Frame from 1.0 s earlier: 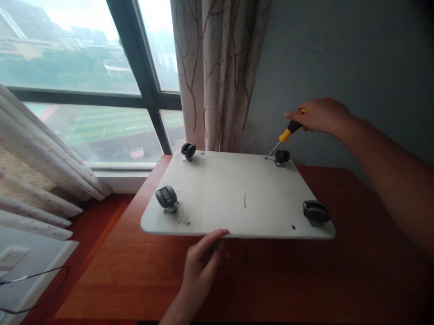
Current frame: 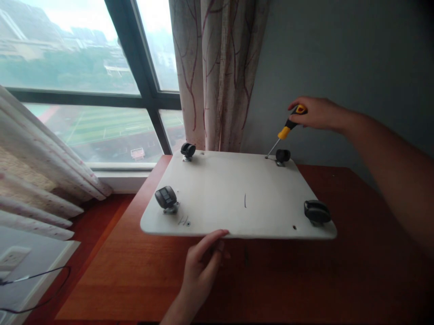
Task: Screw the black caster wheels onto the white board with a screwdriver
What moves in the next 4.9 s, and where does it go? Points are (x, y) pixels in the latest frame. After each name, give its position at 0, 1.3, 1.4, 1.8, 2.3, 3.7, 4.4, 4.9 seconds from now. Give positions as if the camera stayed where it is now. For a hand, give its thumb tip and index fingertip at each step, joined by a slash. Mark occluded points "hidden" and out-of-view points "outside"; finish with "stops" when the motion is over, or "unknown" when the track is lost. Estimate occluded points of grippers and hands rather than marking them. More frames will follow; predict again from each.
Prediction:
yellow and black screwdriver: (285, 131) (285, 131) (284, 132) (285, 131) (285, 132) (286, 130) (297, 129) (300, 132)
left hand: (222, 246)/(226, 234) (221, 247)/(226, 234) (221, 247)/(226, 234) (221, 246)/(227, 234) (222, 247)/(227, 234) (257, 206)/(267, 195) (265, 158)/(267, 156) (269, 155)/(266, 153)
right hand: (288, 120)/(287, 113) (289, 121)/(286, 110) (289, 123)/(285, 109) (289, 121)/(287, 109) (288, 118)/(289, 108) (290, 122)/(286, 107) (306, 123)/(303, 104) (308, 125)/(308, 110)

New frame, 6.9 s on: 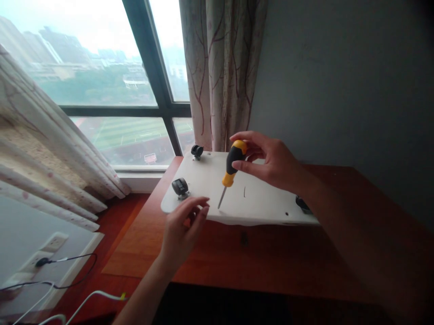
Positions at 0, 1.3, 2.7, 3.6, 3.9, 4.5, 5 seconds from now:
yellow and black screwdriver: (231, 172) (178, 181) (178, 181) (180, 175) (184, 176) (186, 177) (187, 179)
left hand: (208, 211)/(211, 202) (185, 184)/(170, 167) (186, 186)/(171, 168) (189, 179)/(178, 162) (193, 177)/(184, 162) (191, 165)/(180, 153) (192, 161)/(183, 153)
right hand: (233, 166)/(230, 143) (269, 237)/(269, 214) stops

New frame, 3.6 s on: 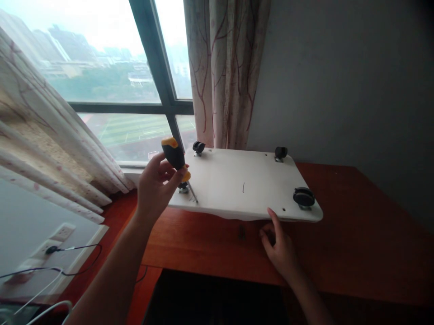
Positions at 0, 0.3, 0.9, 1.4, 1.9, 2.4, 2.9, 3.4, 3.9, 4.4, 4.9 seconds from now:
left hand: (188, 172)/(178, 156) (192, 170)/(184, 156) (189, 158)/(180, 146) (191, 153)/(183, 146) (184, 149)/(181, 144) (181, 149)/(180, 144) (183, 150)/(182, 144) (184, 150)/(182, 146) (181, 151)/(182, 144) (172, 152)/(181, 148) (168, 149)/(185, 145)

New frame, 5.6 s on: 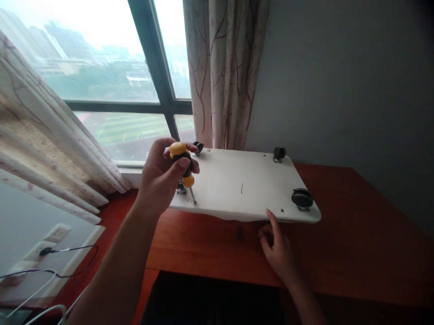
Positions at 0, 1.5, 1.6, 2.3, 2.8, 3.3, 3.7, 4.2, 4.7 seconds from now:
left hand: (186, 158)/(184, 148) (176, 151)/(184, 145) (163, 145)/(186, 146) (180, 152)/(182, 143) (183, 153)/(181, 144) (183, 156)/(180, 145) (175, 151)/(180, 143) (175, 150)/(182, 141) (174, 147)/(183, 140)

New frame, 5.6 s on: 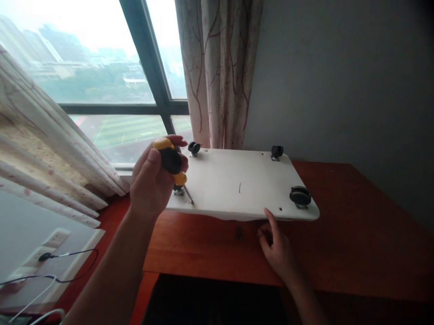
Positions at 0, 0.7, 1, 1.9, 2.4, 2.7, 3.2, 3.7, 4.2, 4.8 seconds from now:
yellow and black screwdriver: (176, 171) (178, 168) (172, 169) (158, 186) (170, 187) (172, 187) (181, 150) (197, 123) stops
left hand: (161, 149)/(176, 146) (172, 154)/(176, 141) (179, 160)/(161, 143) (159, 176)/(151, 161) (173, 182)/(165, 165) (172, 182)/(164, 164) (179, 141)/(165, 128) (199, 115)/(192, 108) (198, 116)/(196, 111) (199, 114)/(195, 110)
right hand: (262, 233)/(265, 210) (261, 232)/(265, 209) (238, 225)/(239, 215) (206, 202)/(203, 206) (254, 242)/(251, 244) (249, 242)/(248, 245) (255, 239)/(249, 239) (266, 242)/(263, 226) (256, 231)/(263, 212) (257, 230)/(263, 214)

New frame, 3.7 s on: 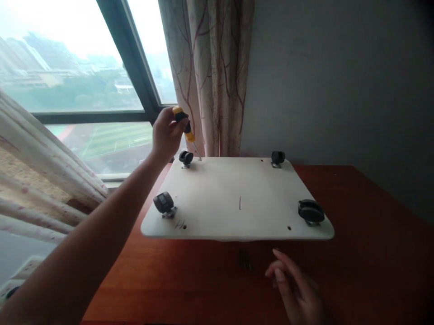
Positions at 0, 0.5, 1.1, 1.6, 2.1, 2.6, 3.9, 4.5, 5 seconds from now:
yellow and black screwdriver: (188, 131) (189, 134) (189, 132) (189, 133) (189, 134) hidden (195, 133) stops
right hand: (276, 272)/(271, 252) (262, 256)/(269, 231) stops

